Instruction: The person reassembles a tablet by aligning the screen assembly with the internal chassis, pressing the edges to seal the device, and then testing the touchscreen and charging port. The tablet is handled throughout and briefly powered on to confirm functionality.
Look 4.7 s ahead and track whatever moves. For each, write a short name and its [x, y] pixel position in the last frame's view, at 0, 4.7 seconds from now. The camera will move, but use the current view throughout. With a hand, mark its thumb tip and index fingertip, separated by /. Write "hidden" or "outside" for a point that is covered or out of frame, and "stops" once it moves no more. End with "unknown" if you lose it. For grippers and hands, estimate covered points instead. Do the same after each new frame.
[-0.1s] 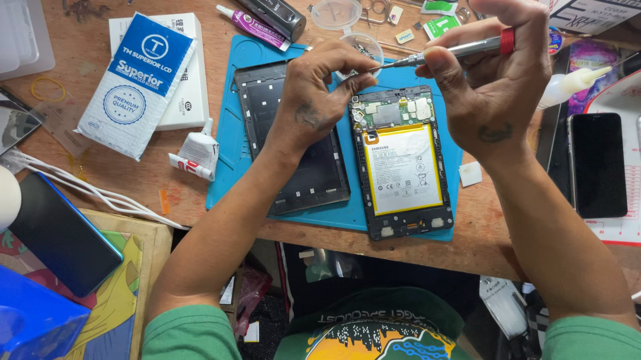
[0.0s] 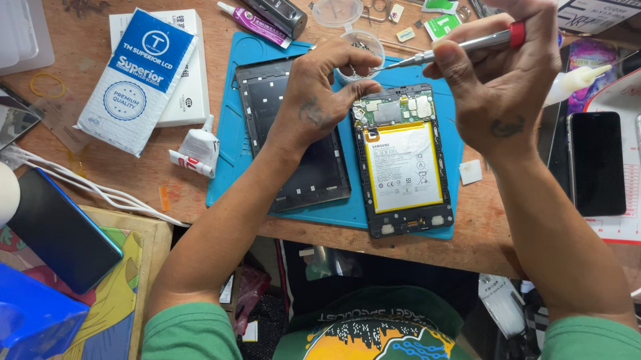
silver precision screwdriver with red cap: [459, 48] [480, 142]
left hand: [380, 88]/[378, 63] [295, 31]/[283, 39]
right hand: [449, 57]/[488, 16] [477, 146]/[488, 141]

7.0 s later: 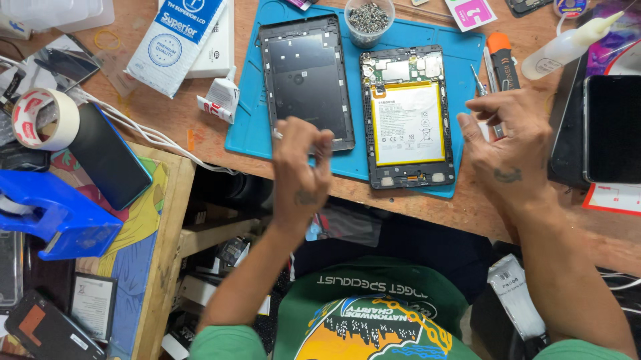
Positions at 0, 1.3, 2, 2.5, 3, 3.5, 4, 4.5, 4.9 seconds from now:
tablet screen assembly with battery and circuit board: [407, 117] [413, 114] [419, 116] [424, 113] [416, 113] [415, 114] [425, 116] stops
black tablet back cover: [306, 85] [306, 85] [306, 85] [310, 87] [321, 90] [322, 88] [363, 113] [380, 114] [386, 114]
left hand: [329, 135]/[325, 146] [376, 179]/[356, 144] [282, 108]/[258, 87] [268, 105]/[260, 85] [303, 107]/[282, 64] [309, 122]/[311, 64] [347, 163]/[342, 91] [363, 172]/[354, 102] [368, 172]/[358, 99]
right hand: [461, 118]/[472, 110] [451, 134]/[469, 100] [440, 141]/[468, 93] [424, 146]/[460, 97] [423, 149]/[465, 96] [428, 145]/[460, 99] [413, 101]/[416, 76] [407, 92]/[405, 89] [409, 95]/[410, 89]

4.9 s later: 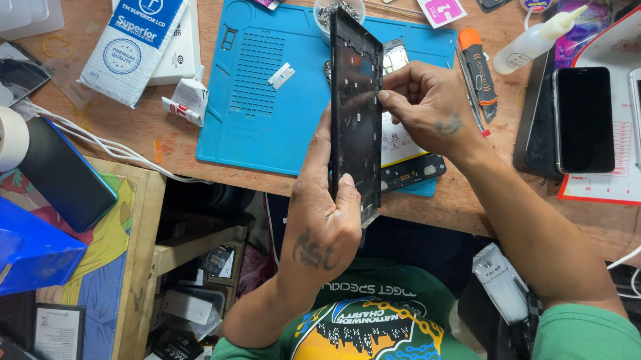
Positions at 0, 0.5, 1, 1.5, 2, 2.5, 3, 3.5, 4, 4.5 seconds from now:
black tablet back cover: [357, 120] [357, 115] [372, 112] [376, 112] [382, 113] [350, 110] [341, 120] [351, 132] [308, 139] [316, 136]
left hand: [344, 179]/[329, 103] [348, 183]/[335, 106] [359, 183]/[348, 106] [364, 188]/[358, 107] [369, 191]/[368, 106] [343, 176]/[328, 95] [329, 135]/[353, 106] [336, 155]/[365, 127] [298, 156]/[329, 140] [307, 146]/[343, 130]
right hand: [382, 95]/[382, 89] [381, 104]/[383, 87] [398, 88]/[395, 83] [398, 82]/[394, 79] [396, 85]/[395, 80] [385, 122]/[374, 104] [373, 133]/[365, 109] [373, 121]/[375, 94] [413, 123]/[431, 94] [419, 129]/[441, 87]

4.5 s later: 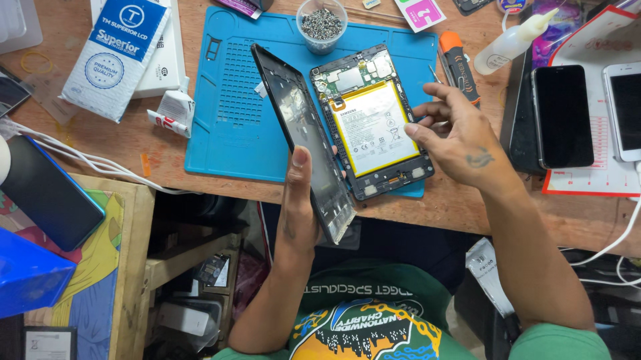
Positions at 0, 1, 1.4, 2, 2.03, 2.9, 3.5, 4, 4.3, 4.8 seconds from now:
tablet screen assembly with battery and circuit board: [372, 122] [373, 133] [369, 135] [357, 152] [355, 152] [343, 157] [342, 153] [349, 148] [343, 145] [379, 177]
black tablet back cover: [304, 142] [311, 130] [313, 131] [318, 132] [319, 132] [323, 128] [328, 125] [325, 119] [318, 121] [343, 142]
left hand: [295, 153]/[332, 134] [298, 147]/[332, 122] [302, 150]/[328, 115] [312, 145]/[318, 99] [313, 145]/[319, 100] [328, 138]/[331, 98] [323, 142]/[347, 116] [341, 136]/[354, 145] [334, 137]/[333, 151] [350, 154]/[349, 163]
right hand: [407, 129]/[427, 87] [401, 142]/[397, 95] [393, 143]/[390, 95] [369, 167]/[367, 103] [367, 168]/[365, 103] [350, 166]/[354, 100] [355, 171]/[346, 121] [359, 183]/[344, 139] [353, 183]/[341, 140] [378, 54]/[346, 51]

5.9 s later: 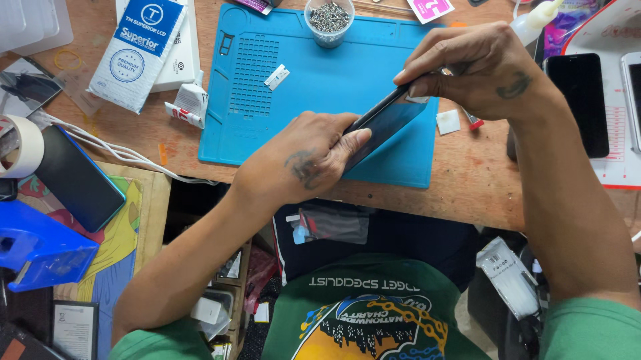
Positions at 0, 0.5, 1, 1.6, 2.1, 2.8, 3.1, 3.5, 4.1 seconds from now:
tablet screen assembly with battery and circuit board: [381, 120] [400, 106] [402, 107] [404, 106] [382, 111] [378, 109] [383, 108] [378, 103] [380, 109]
black tablet back cover: [373, 112] [397, 98] [401, 98] [402, 96] [379, 98] [375, 97] [380, 98] [376, 97] [375, 96]
left hand: [367, 130]/[348, 150] [376, 114]/[359, 123] [386, 110]/[369, 116] [369, 107]/[356, 86] [324, 116]/[326, 103] [314, 121]/[316, 103] [308, 120]/[312, 103] [309, 118]/[313, 103] [345, 119]/[334, 99]
right hand: [410, 91]/[401, 77] [441, 89]/[447, 83] [421, 104]/[422, 84] [422, 97]/[428, 84] [392, 107]/[388, 84] [372, 111]/[359, 93] [341, 122]/[334, 100] [327, 120]/[324, 106] [369, 108]/[364, 92]

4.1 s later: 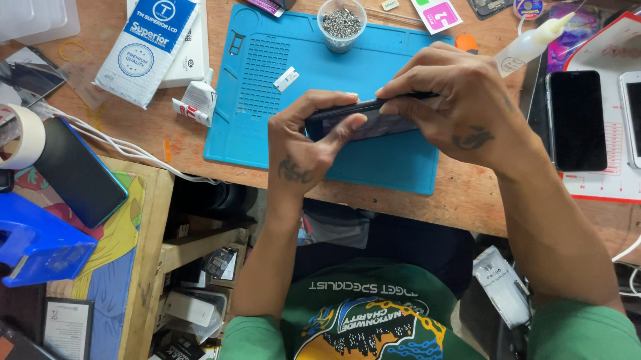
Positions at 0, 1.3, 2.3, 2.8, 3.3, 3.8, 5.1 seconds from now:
tablet screen assembly with battery and circuit board: [399, 112] [403, 114] [415, 110] stops
black tablet back cover: [395, 99] [396, 103] [414, 98] [419, 96] stops
left hand: [362, 120]/[353, 100] [379, 111]/[377, 97] [405, 103]/[400, 100] [411, 103]/[410, 98] [414, 103]/[403, 108] [423, 98]/[414, 91] [432, 96]/[425, 91]
right hand: [387, 111]/[384, 95] [401, 111]/[402, 93] [429, 103]/[430, 89] [425, 103]/[429, 89] [422, 108]/[427, 96] [459, 98]/[461, 73] [471, 104]/[472, 73]

